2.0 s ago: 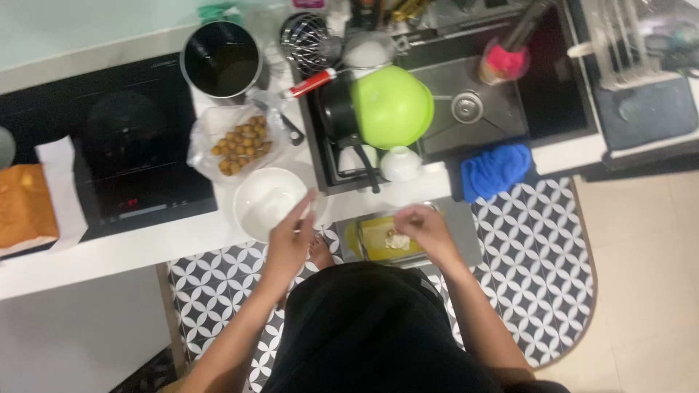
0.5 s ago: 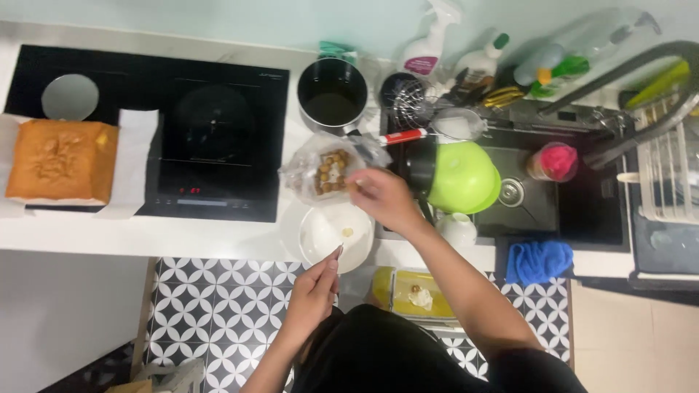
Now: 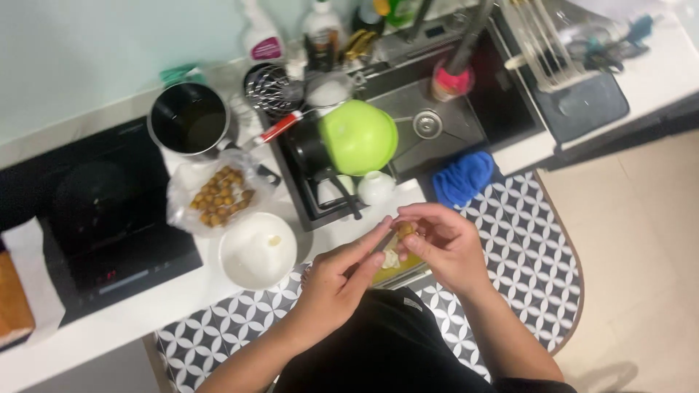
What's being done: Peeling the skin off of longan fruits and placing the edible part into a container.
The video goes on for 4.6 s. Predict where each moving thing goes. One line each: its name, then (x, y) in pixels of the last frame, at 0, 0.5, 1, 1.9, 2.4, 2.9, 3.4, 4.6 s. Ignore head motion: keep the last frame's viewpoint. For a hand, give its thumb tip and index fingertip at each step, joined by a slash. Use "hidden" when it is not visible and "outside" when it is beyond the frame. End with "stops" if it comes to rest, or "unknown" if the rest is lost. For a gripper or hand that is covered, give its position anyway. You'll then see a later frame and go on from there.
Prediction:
small paring knife with wooden handle: (378, 249) (440, 253) (443, 254) (441, 248) (392, 269) (401, 249) (397, 256) (425, 248)
longan fruit: (405, 231) (461, 235) (459, 239) (452, 235) (459, 239) (462, 257) hidden (437, 246)
left hand: (382, 260)/(387, 218) (441, 268)/(450, 226) (442, 268)/(451, 231) (442, 260)/(451, 226) (414, 258)/(423, 231) (412, 253)/(418, 236) (403, 266)/(410, 238) (421, 260)/(429, 230)
right hand: (407, 242)/(403, 218) (457, 248)/(459, 225) (454, 249)/(457, 227) (445, 242)/(452, 224) (464, 249)/(465, 225) (476, 262)/(458, 243) outside (448, 253)/(441, 237)

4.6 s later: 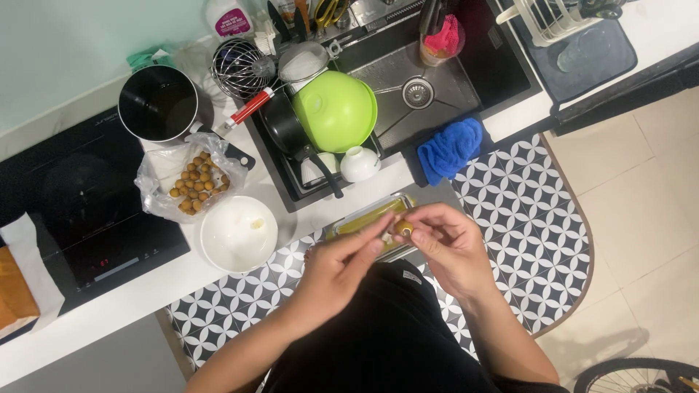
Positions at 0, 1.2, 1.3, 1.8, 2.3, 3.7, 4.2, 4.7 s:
left hand: (379, 244)/(388, 213) (388, 245)/(397, 214) (389, 249)/(397, 218) (390, 247)/(402, 217) (387, 244)/(397, 216) (390, 251)/(397, 219) (391, 249)/(399, 218) (378, 233)/(386, 215)

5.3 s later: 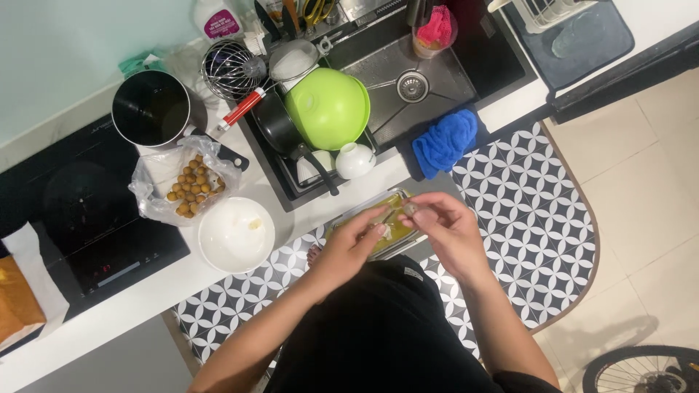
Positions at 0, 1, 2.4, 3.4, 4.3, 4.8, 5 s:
small paring knife with wooden handle: (382, 222) (386, 232) (387, 236) (385, 227) (376, 230) (386, 229) (387, 227)
longan fruit: (410, 209) (403, 214) (402, 223) (403, 208) (402, 203) (403, 212) (403, 212)
left hand: (383, 229)/(384, 212) (385, 246)/(393, 209) (382, 255)/(389, 212) (388, 245)/(392, 199) (380, 241)/(383, 194) (388, 245)/(395, 204) (387, 241)/(394, 203)
right hand: (419, 216)/(413, 202) (402, 225)/(409, 207) (399, 232)/(405, 212) (404, 219)/(401, 196) stops

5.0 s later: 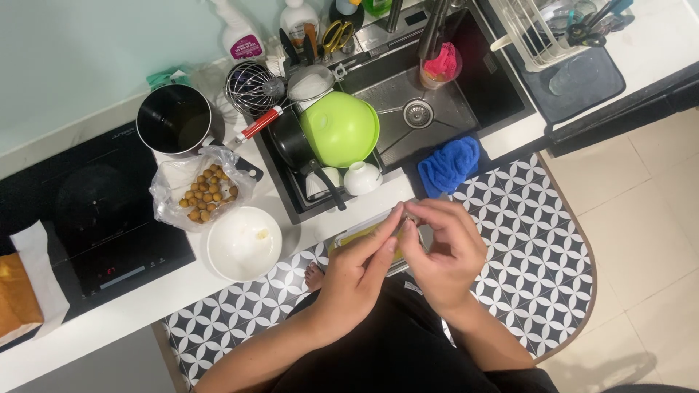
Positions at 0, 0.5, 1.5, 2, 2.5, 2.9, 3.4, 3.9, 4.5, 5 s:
small paring knife with wooden handle: (395, 231) (387, 231) (394, 232) (394, 235) (381, 246) (391, 235) (387, 235) (392, 229) (385, 234) (391, 232)

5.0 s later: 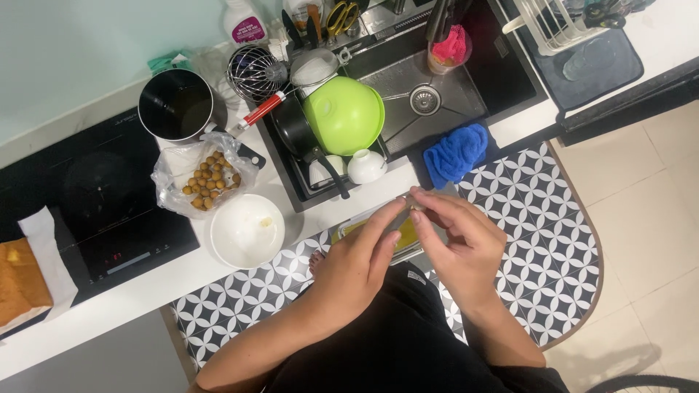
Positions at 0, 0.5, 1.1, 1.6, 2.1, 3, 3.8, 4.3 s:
small paring knife with wooden handle: (394, 224) (397, 223) (400, 222) (386, 211) (376, 204) (366, 224) (373, 233) (337, 233)
longan fruit: (414, 203) (411, 207) (413, 212) (430, 195) (424, 208) (403, 223) stops
left hand: (396, 238)/(397, 200) (391, 241)/(398, 197) (397, 235)/(404, 197) (381, 248)/(378, 246) (404, 212)/(403, 205) (394, 227)/(387, 224) (395, 228)/(391, 215) (393, 254)/(401, 232)
right hand: (413, 216)/(418, 194) (411, 216)/(417, 196) (419, 206)/(417, 198) (440, 200)/(436, 185) (433, 215)/(434, 194) (411, 232)/(410, 217) (411, 232)/(407, 216) (411, 230)/(404, 215)

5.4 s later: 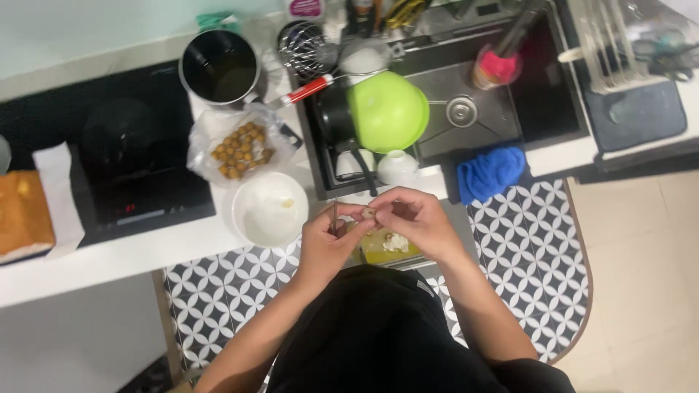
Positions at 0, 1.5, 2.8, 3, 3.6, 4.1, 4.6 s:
small paring knife with wooden handle: (335, 221) (225, 222) (303, 220) (315, 229) (344, 239) (346, 229) hidden
longan fruit: (368, 214) hidden (351, 212) (363, 216) (368, 226) hidden hidden
longan fruit: hidden hidden (390, 220) (403, 217) (406, 232) hidden hidden
left hand: (369, 223)/(366, 212) (230, 231)/(230, 227) (345, 225)/(342, 214) (362, 232)/(355, 220) (368, 237)/(364, 224) (370, 240)/(367, 223) (293, 210)/(292, 199)
right hand: (380, 215)/(373, 207) (208, 159)/(205, 150) (374, 222)/(375, 219) (373, 223)/(376, 210) (381, 226)/(380, 221) (381, 240)/(376, 230) (403, 228)/(408, 225)

